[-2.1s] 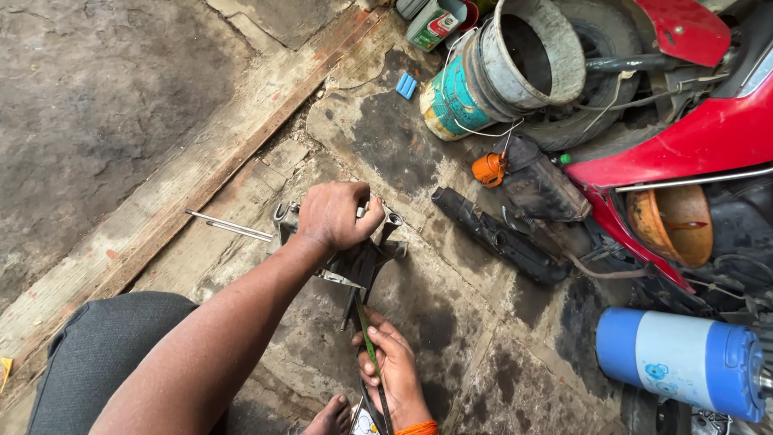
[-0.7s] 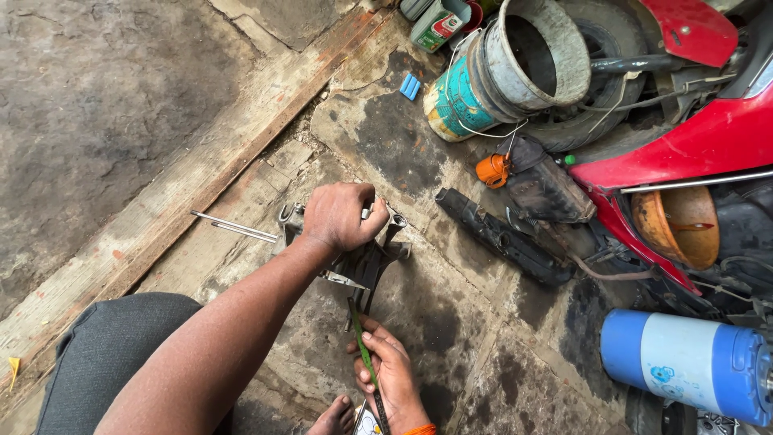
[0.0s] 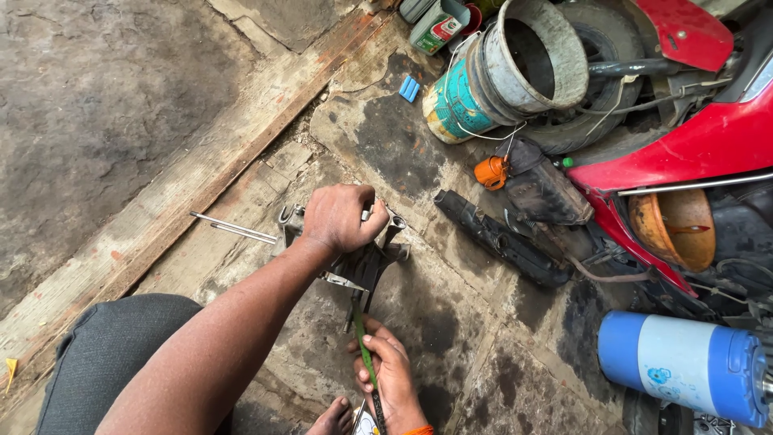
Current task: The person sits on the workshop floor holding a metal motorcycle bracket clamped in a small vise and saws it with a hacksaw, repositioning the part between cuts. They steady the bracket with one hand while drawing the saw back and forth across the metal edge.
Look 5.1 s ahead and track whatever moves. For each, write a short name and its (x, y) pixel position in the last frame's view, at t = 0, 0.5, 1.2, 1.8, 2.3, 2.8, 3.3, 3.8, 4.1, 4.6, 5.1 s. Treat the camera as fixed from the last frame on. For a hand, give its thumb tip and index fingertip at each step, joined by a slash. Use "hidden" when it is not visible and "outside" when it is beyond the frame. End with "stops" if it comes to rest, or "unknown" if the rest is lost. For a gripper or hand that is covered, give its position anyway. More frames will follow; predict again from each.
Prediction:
hacksaw blade with green grip: (368, 365) (372, 365) (366, 358) (357, 350) (360, 341) (358, 350) (354, 347) (356, 348) (359, 353) (392, 355) (353, 351)
left hand: (382, 203)/(368, 210) (383, 205)/(366, 213) (389, 208)/(374, 213) (416, 229)/(375, 234) (427, 237)/(380, 235) (423, 234)/(378, 242) (428, 233)/(382, 237) (424, 232)/(376, 245) (423, 232)/(378, 239) (422, 232)/(374, 234) (413, 227)/(373, 237)
right hand: (369, 338)/(356, 320) (372, 330)/(366, 311) (361, 318)/(370, 292) (367, 283)/(371, 261) (376, 287)/(380, 269) (374, 285)/(380, 270) (377, 289)/(374, 286) (375, 284)/(381, 264) (378, 287)/(383, 266) (392, 295)/(400, 275) (360, 279)/(367, 258)

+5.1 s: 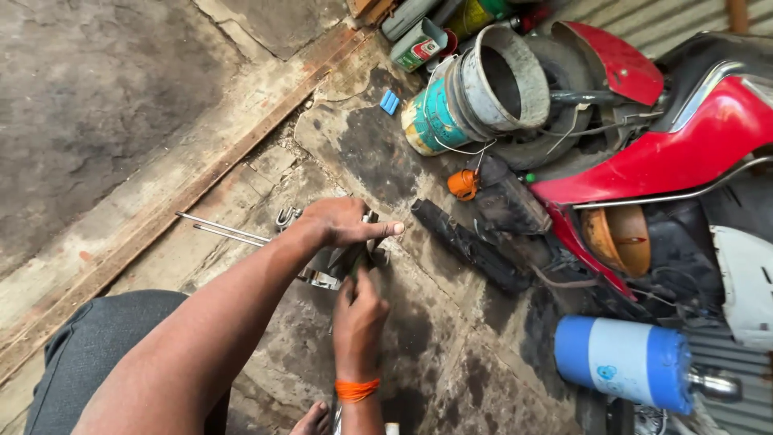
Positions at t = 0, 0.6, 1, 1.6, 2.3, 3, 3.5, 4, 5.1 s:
left hand: (401, 232)/(358, 241) (384, 214)/(359, 206) (378, 215)/(361, 194) (378, 212)/(359, 198) (379, 209)/(357, 201) (377, 210)/(353, 205) (378, 214)/(353, 210) (381, 214)/(354, 210) (385, 214)/(355, 213)

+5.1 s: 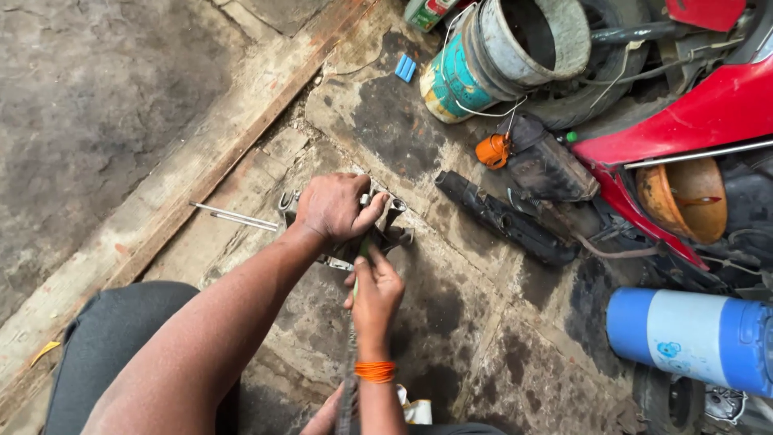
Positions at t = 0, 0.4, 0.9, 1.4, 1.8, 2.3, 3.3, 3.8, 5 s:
hacksaw blade with green grip: (354, 338) (350, 343) (360, 341) (374, 330) (361, 330) (357, 339) (374, 329) (369, 333) (365, 330)
right hand: (359, 262)/(363, 243) (366, 263)/(373, 243) (365, 281)/(369, 265) (372, 283)/(375, 266) (372, 268)/(377, 250) (370, 271)/(375, 252) (378, 267)/(386, 246) (374, 270)/(382, 250) (374, 279)/(378, 259)

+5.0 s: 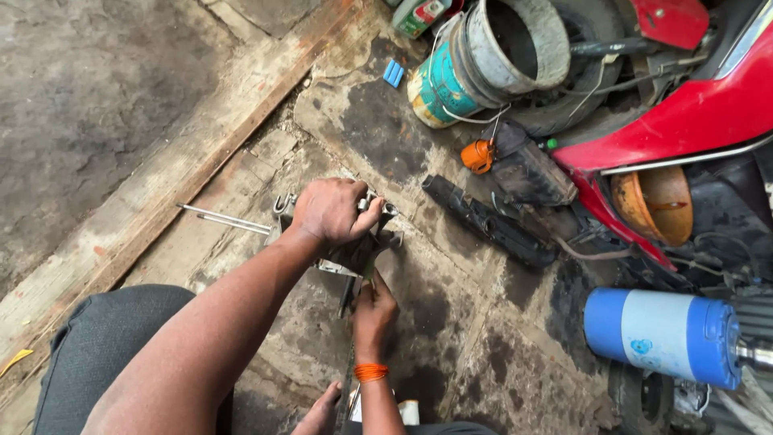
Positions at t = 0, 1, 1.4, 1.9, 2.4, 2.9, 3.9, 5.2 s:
hacksaw blade with green grip: (356, 332) (339, 340) (352, 331) (390, 334) (385, 295) (390, 258) (429, 281) (409, 304)
right hand: (365, 282)/(369, 261) (353, 287)/(357, 270) (363, 280)/(366, 265) (401, 284)/(406, 274) (392, 264)/(392, 253) (392, 257)/(395, 240) (397, 245)/(399, 233) (390, 253)/(391, 242)

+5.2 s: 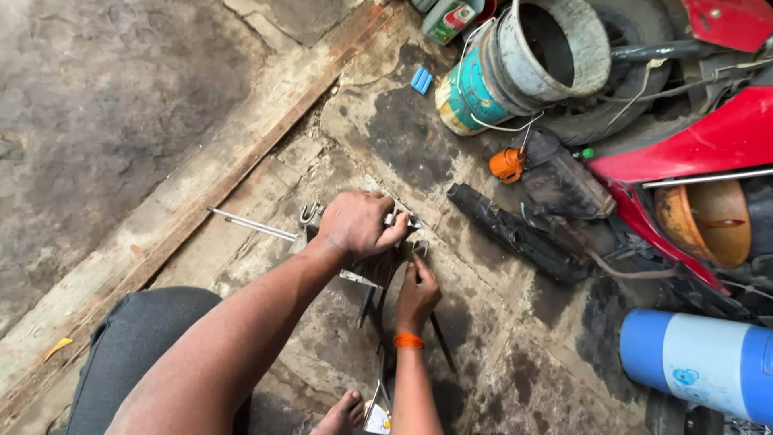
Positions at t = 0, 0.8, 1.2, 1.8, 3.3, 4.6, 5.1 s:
hacksaw blade with green grip: (432, 317) (427, 310) (439, 306) (429, 327) (412, 282) (437, 315) (491, 297)
right hand: (414, 265)/(416, 254) (414, 267)/(415, 255) (414, 262)/(416, 252) (413, 271)/(418, 260) (406, 266)/(414, 254) (437, 318)/(434, 294) (441, 248)/(437, 233)

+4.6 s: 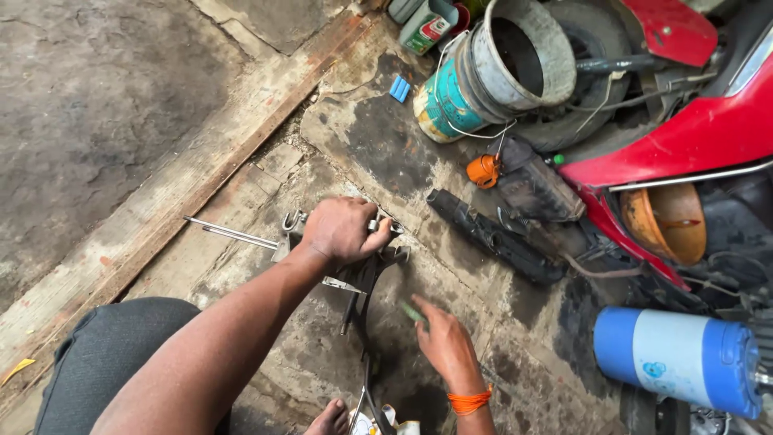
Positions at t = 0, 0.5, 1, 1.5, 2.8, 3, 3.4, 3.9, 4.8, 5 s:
hacksaw blade with green grip: (418, 319) (470, 300) (486, 264) (458, 302) (493, 212) (492, 195) (505, 207) (452, 315) (410, 268) hidden
right hand: (417, 322)/(415, 298) (421, 252)/(417, 238) (424, 235)/(417, 227) (414, 250)/(416, 236) (424, 222)/(412, 217) (422, 216)/(414, 220) (437, 221)/(425, 220) (441, 265)/(447, 249) (407, 268)/(408, 260) (434, 283)/(436, 286)

